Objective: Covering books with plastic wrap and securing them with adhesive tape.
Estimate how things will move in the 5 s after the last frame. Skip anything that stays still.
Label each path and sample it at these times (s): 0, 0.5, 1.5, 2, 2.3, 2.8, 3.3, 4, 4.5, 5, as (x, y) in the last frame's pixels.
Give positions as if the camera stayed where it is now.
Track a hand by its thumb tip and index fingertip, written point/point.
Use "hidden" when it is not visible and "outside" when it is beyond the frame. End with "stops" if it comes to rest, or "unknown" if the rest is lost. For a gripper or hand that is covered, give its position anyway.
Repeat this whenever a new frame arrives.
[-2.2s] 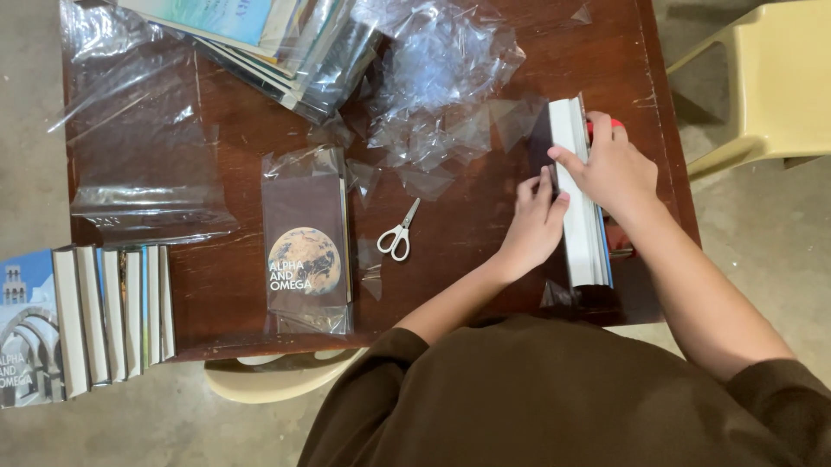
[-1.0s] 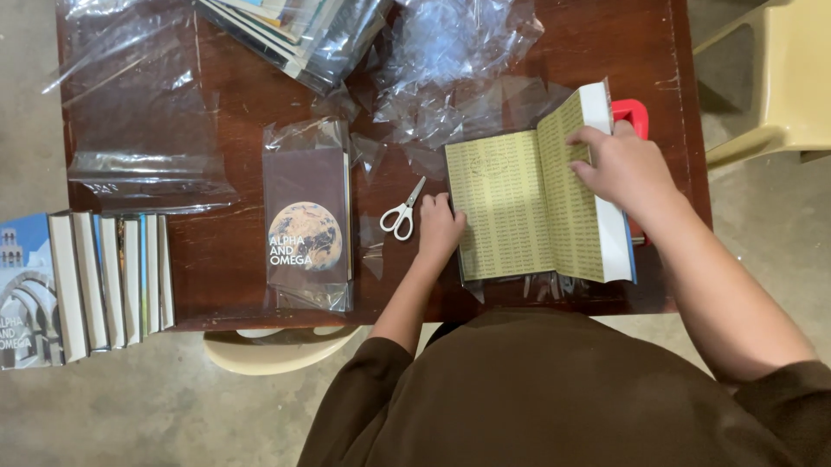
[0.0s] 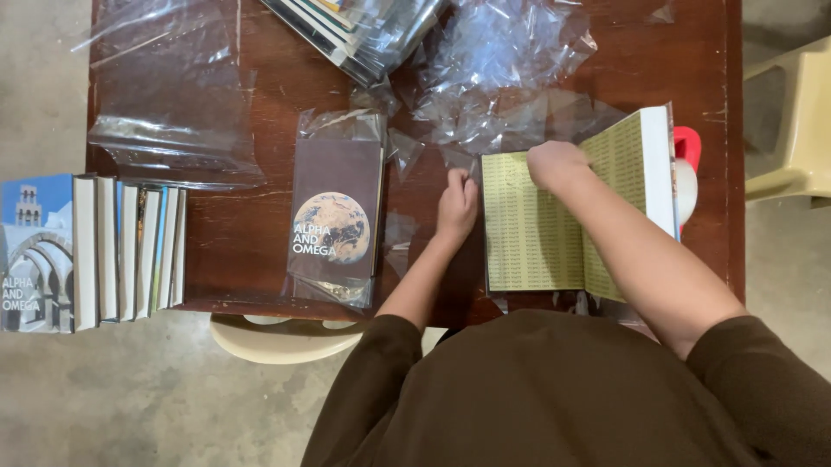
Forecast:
blue hardcover book with yellow endpapers: (579, 214) (585, 222) (590, 227) (591, 225) (599, 225) (597, 213) (597, 213) (597, 213) (600, 198) (605, 201)
white-handled scissors: (488, 174) (544, 149) (546, 158) (529, 161) (519, 178) (518, 177) (549, 198) (552, 190) (574, 268) (562, 273)
left hand: (472, 182)/(468, 179) (504, 143)/(511, 129) (506, 165)/(509, 163) (508, 160)/(511, 159) (505, 152)/(507, 149) (476, 128)/(472, 107) (473, 134)/(471, 106) (479, 147)/(480, 114) (534, 302)/(514, 247) (519, 281)/(515, 280)
right hand: (543, 172)/(543, 171) (554, 175)/(544, 156) (545, 175)/(544, 168) (531, 176)/(530, 170) (533, 181)/(536, 180) (534, 183)/(539, 188) (553, 208)/(550, 208) (548, 202)/(547, 189) (571, 285)/(576, 268) (559, 286)/(569, 278)

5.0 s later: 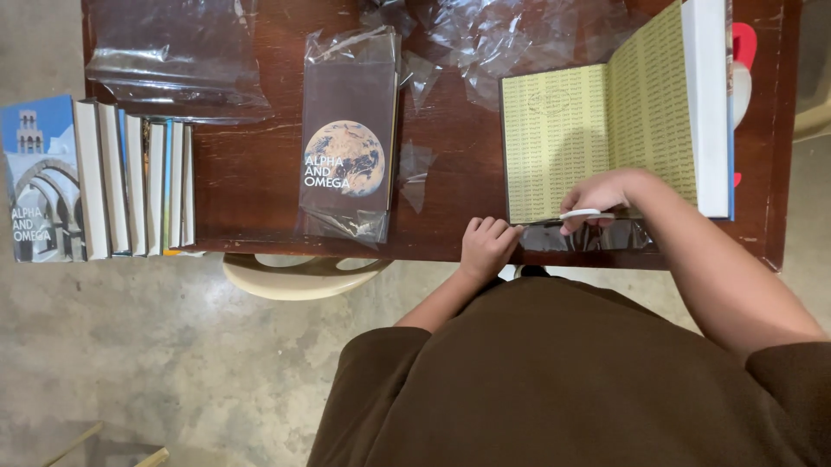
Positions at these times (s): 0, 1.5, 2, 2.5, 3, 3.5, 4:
blue hardcover book with yellow endpapers: (613, 136) (608, 133) (607, 134) (607, 134) (607, 134) (607, 134) (596, 135)
white-handled scissors: (567, 217) (513, 210) (523, 217) (580, 153) (571, 153) (577, 90) (450, 122)
left hand: (523, 231)/(519, 231) (501, 230)/(499, 229) (492, 215)/(490, 213) (507, 82)/(506, 75) (497, 78)/(500, 59) (589, 91)/(584, 84) (457, 143)/(445, 117)
right hand: (564, 234)/(575, 227) (522, 192)/(528, 201) (531, 191)/(543, 204) (581, 177)/(577, 160) (571, 171)/(565, 158) (582, 109)/(586, 89) (593, 156)/(596, 137)

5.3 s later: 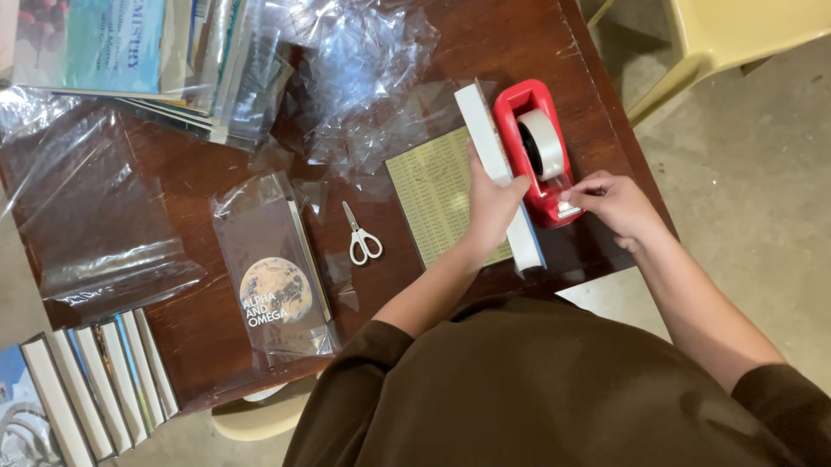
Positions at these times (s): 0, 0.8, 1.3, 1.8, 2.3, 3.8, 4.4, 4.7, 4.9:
blue hardcover book with yellow endpapers: (478, 188) (482, 187) (472, 190) (470, 193) (484, 201) (491, 182) (497, 185) stops
strip of clear tape: hidden (564, 232) hidden hidden hidden hidden (431, 154) (429, 161) (430, 163)
left hand: (531, 175)/(471, 133) (540, 177)/(476, 137) (533, 165)/(479, 142) (487, 188)/(500, 165) (437, 150)/(422, 124) (422, 176)/(414, 155) (428, 180)/(417, 158) (425, 180)/(417, 154) (426, 180)/(425, 162)
right hand: (567, 200)/(566, 193) (566, 231)/(566, 231) (618, 252)/(632, 259) (497, 140)/(494, 69) (487, 146)/(445, 114) (445, 152)/(422, 136) (441, 155)/(449, 159) (440, 163)/(451, 160) (443, 163)/(452, 160)

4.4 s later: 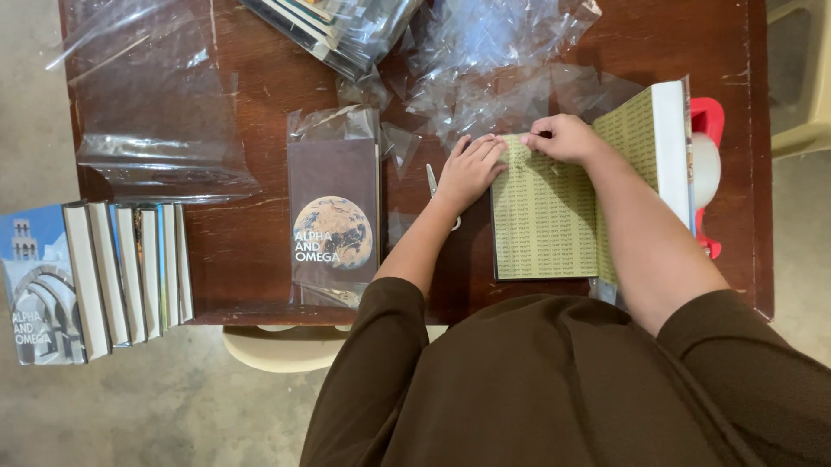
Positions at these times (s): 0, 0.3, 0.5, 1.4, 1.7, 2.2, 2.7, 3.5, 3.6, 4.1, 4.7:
blue hardcover book with yellow endpapers: (593, 192) (592, 191) (593, 192) (590, 193) (592, 195) (581, 195) (584, 187) (590, 192) (588, 187) (591, 172) (599, 182)
strip of clear tape: hidden hidden hidden hidden hidden hidden hidden (671, 218) (670, 220) (673, 253) hidden
left hand: (508, 167)/(504, 141) (508, 167)/(507, 137) (507, 167)/(512, 147) (505, 167)/(509, 153) (499, 172)/(506, 161) (513, 177)/(511, 145) (578, 158)/(557, 126) (659, 210)/(602, 145) (656, 203)/(599, 139) (663, 188)/(604, 129) (654, 196)/(611, 158)
right hand: (527, 144)/(533, 150) (524, 152)/(534, 151) (523, 153)/(532, 152) (536, 162)/(562, 138) (519, 156)/(558, 137) (529, 151)/(550, 133) (607, 161)/(631, 101) (666, 227)/(670, 229) (671, 230)/(674, 232) (668, 267)/(671, 271) (777, 280)/(744, 282)

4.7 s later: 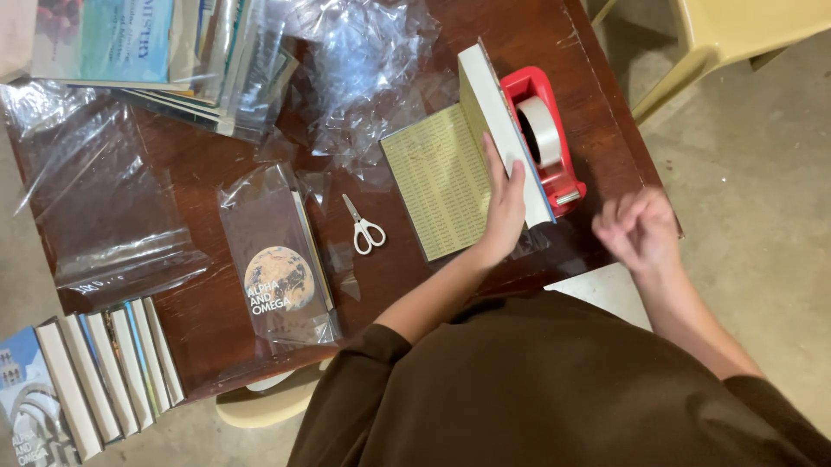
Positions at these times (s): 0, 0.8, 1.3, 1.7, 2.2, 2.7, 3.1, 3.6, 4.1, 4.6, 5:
left hand: (517, 158)/(483, 135) (448, 279)/(461, 248) (461, 255)/(475, 253) (455, 255)/(444, 248) (445, 243)/(437, 235) (479, 271)/(462, 239) (486, 270)/(460, 234) (487, 269)/(460, 233) (472, 264)/(451, 236) stops
right hand: (650, 208)/(630, 217) (494, 160)/(477, 96) (472, 209)/(450, 189) (480, 265)/(457, 202) (499, 218)/(475, 200) (491, 211)/(470, 191) (445, 216)/(447, 221) (449, 204)/(450, 209) (452, 216)/(456, 219) (448, 222)/(454, 225) (449, 223)/(454, 226)

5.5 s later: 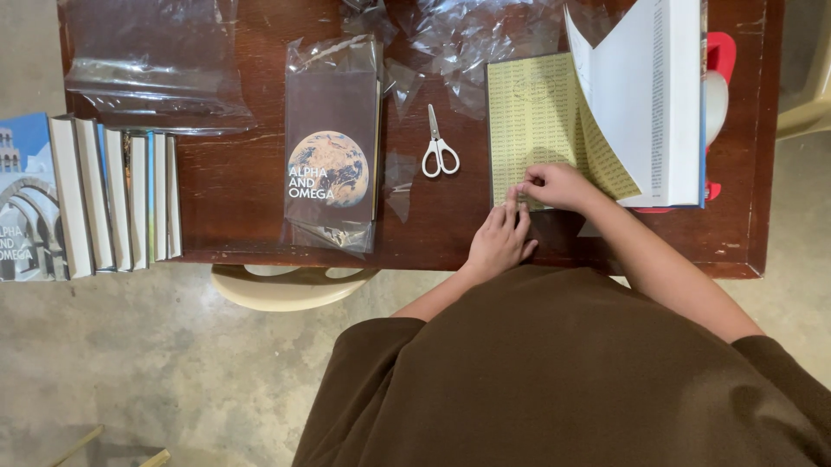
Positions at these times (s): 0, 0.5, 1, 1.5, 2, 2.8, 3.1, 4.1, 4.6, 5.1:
blue hardcover book with yellow endpapers: (595, 117) (593, 115) (588, 115) (585, 120) (610, 124) (550, 127) (591, 111) (551, 153) (561, 152) (558, 159)
white-handled scissors: (438, 144) (438, 144) (438, 144) (438, 144) (438, 144) (438, 144) (438, 144) (509, 142) (655, 95) (641, 125)
left hand: (538, 237)/(525, 202) (536, 239)/(525, 203) (532, 242)/(522, 204) (515, 209)/(499, 175) (599, 117)/(571, 109) (525, 173)/(497, 154) (487, 192)/(457, 171) (500, 110)/(511, 75) (535, 90)/(470, 23) (581, 54)/(580, 48)
right hand: (521, 189)/(530, 191) (516, 185)/(541, 185) (540, 193)/(565, 177) (587, 168)/(587, 144) (611, 196)/(656, 151) (553, 206)/(572, 179) (593, 154)/(623, 125) (537, 160)/(546, 131) (592, 148)/(615, 81) (629, 158)/(634, 117)

